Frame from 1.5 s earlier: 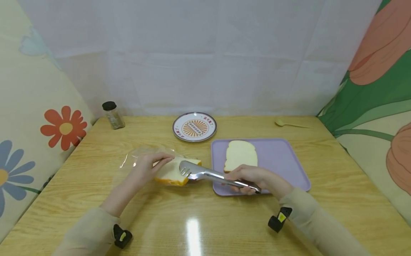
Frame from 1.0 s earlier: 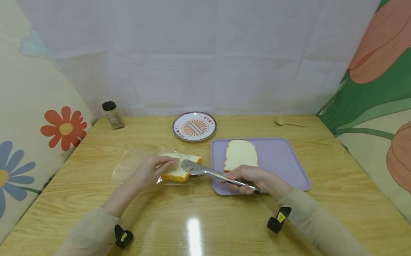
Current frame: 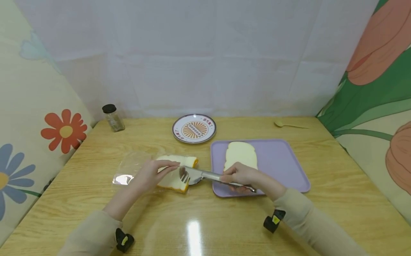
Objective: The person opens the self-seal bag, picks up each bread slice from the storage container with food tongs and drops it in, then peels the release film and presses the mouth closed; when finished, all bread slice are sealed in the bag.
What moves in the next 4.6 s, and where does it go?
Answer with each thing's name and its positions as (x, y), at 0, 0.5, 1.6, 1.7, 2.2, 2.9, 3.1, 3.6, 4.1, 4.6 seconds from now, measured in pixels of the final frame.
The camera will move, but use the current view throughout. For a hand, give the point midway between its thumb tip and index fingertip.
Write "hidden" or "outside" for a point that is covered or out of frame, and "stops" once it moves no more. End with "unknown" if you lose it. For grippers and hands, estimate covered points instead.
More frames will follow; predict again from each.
metal food tongs: (215, 178) (225, 176) (274, 196) (276, 200) (274, 205) (275, 197) (279, 193) (277, 183) (272, 174) (270, 174)
white bread slice: (241, 156) (241, 156) (241, 156) (241, 156) (241, 156) (246, 156) (249, 156) stops
right hand: (208, 182) (220, 182) (264, 207) (265, 210) (263, 213) (262, 206) (268, 205) (266, 194) (260, 181) (258, 180)

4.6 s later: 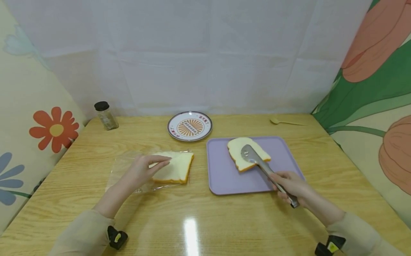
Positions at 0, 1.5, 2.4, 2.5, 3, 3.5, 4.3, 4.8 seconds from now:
metal food tongs: (266, 171) (236, 175) (229, 173) (227, 172) (223, 171) (222, 168) (220, 167) (219, 168)
clear self-seal plastic bag: (137, 171) (139, 171) (137, 169) (137, 169) (136, 170) (134, 173) (132, 172) (130, 175)
white bread slice: (171, 167) (171, 167) (171, 167) (171, 167) (162, 173) (161, 168) (161, 173) (158, 174)
white bread slice: (248, 154) (204, 166) (196, 170) (195, 169) (191, 169) (192, 167) (188, 165) (187, 164)
right hand: (255, 178) (229, 179) (222, 176) (221, 175) (216, 174) (215, 171) (212, 171) (210, 170)

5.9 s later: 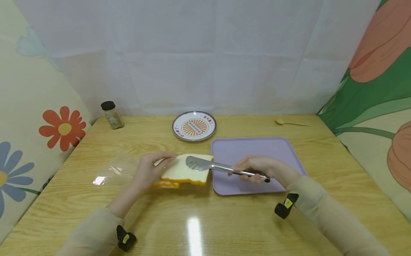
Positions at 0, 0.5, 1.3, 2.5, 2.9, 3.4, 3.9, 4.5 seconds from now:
metal food tongs: (225, 169) (231, 167) (226, 168) (229, 178) (228, 176) (229, 176) (228, 176) (224, 178)
clear self-seal plastic bag: (130, 171) (137, 178) (133, 172) (134, 168) (134, 171) (134, 170) (133, 172) (130, 171)
white bread slice: (188, 169) (193, 166) (188, 168) (188, 169) (187, 170) (185, 169) (184, 169) (180, 173)
left hand: (163, 157) (155, 156) (161, 164) (159, 161) (158, 162) (158, 169) (158, 167) (161, 169)
right hand: (218, 172) (223, 171) (219, 171) (223, 182) (220, 181) (221, 180) (221, 179) (217, 181)

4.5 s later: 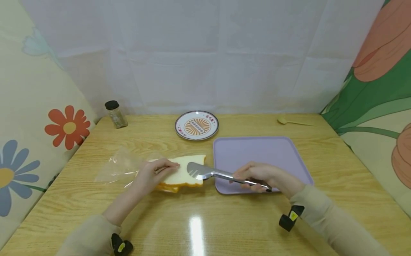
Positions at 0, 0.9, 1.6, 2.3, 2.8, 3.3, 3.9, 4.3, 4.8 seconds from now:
metal food tongs: (227, 177) (228, 170) (227, 169) (222, 171) (225, 178) (221, 177) (230, 169) (227, 166) (225, 165)
clear self-seal plastic bag: (133, 169) (137, 175) (135, 174) (134, 170) (136, 180) (137, 184) (138, 186) (139, 185) (136, 182)
white bread slice: (183, 171) (185, 171) (184, 170) (180, 169) (182, 164) (181, 163) (184, 164) (184, 167) (183, 163)
left hand: (164, 167) (161, 168) (162, 160) (161, 160) (161, 160) (163, 160) (162, 160) (163, 162) (167, 159)
right hand: (219, 180) (220, 175) (218, 170) (214, 176) (217, 182) (213, 182) (221, 175) (218, 170) (216, 169)

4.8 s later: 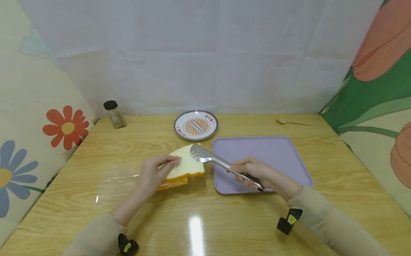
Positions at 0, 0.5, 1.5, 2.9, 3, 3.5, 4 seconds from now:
metal food tongs: (225, 165) (221, 171) (219, 173) (222, 168) (223, 169) (240, 164) (279, 154)
clear self-seal plastic bag: (135, 182) (134, 185) (137, 183) (141, 189) (141, 189) (143, 187) (140, 184)
white bread slice: (168, 183) (167, 183) (168, 180) (163, 189) (163, 190) (163, 185) (160, 179)
white bread slice: (182, 163) (181, 166) (174, 160) (178, 167) (178, 167) (179, 163) (177, 162)
right hand: (215, 169) (213, 177) (210, 180) (213, 173) (214, 173) (231, 170) (267, 160)

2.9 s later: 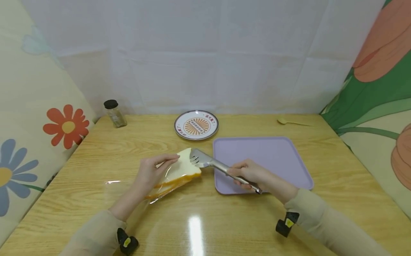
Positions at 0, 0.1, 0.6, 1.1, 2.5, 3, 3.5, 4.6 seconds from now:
metal food tongs: (223, 169) (224, 169) (241, 165) (280, 155) (330, 161) stops
white bread slice: (163, 189) (163, 189) (164, 185) (160, 179) (162, 182) stops
right hand: (213, 173) (214, 173) (231, 170) (267, 160) (319, 167) (308, 152) (231, 168) (167, 179)

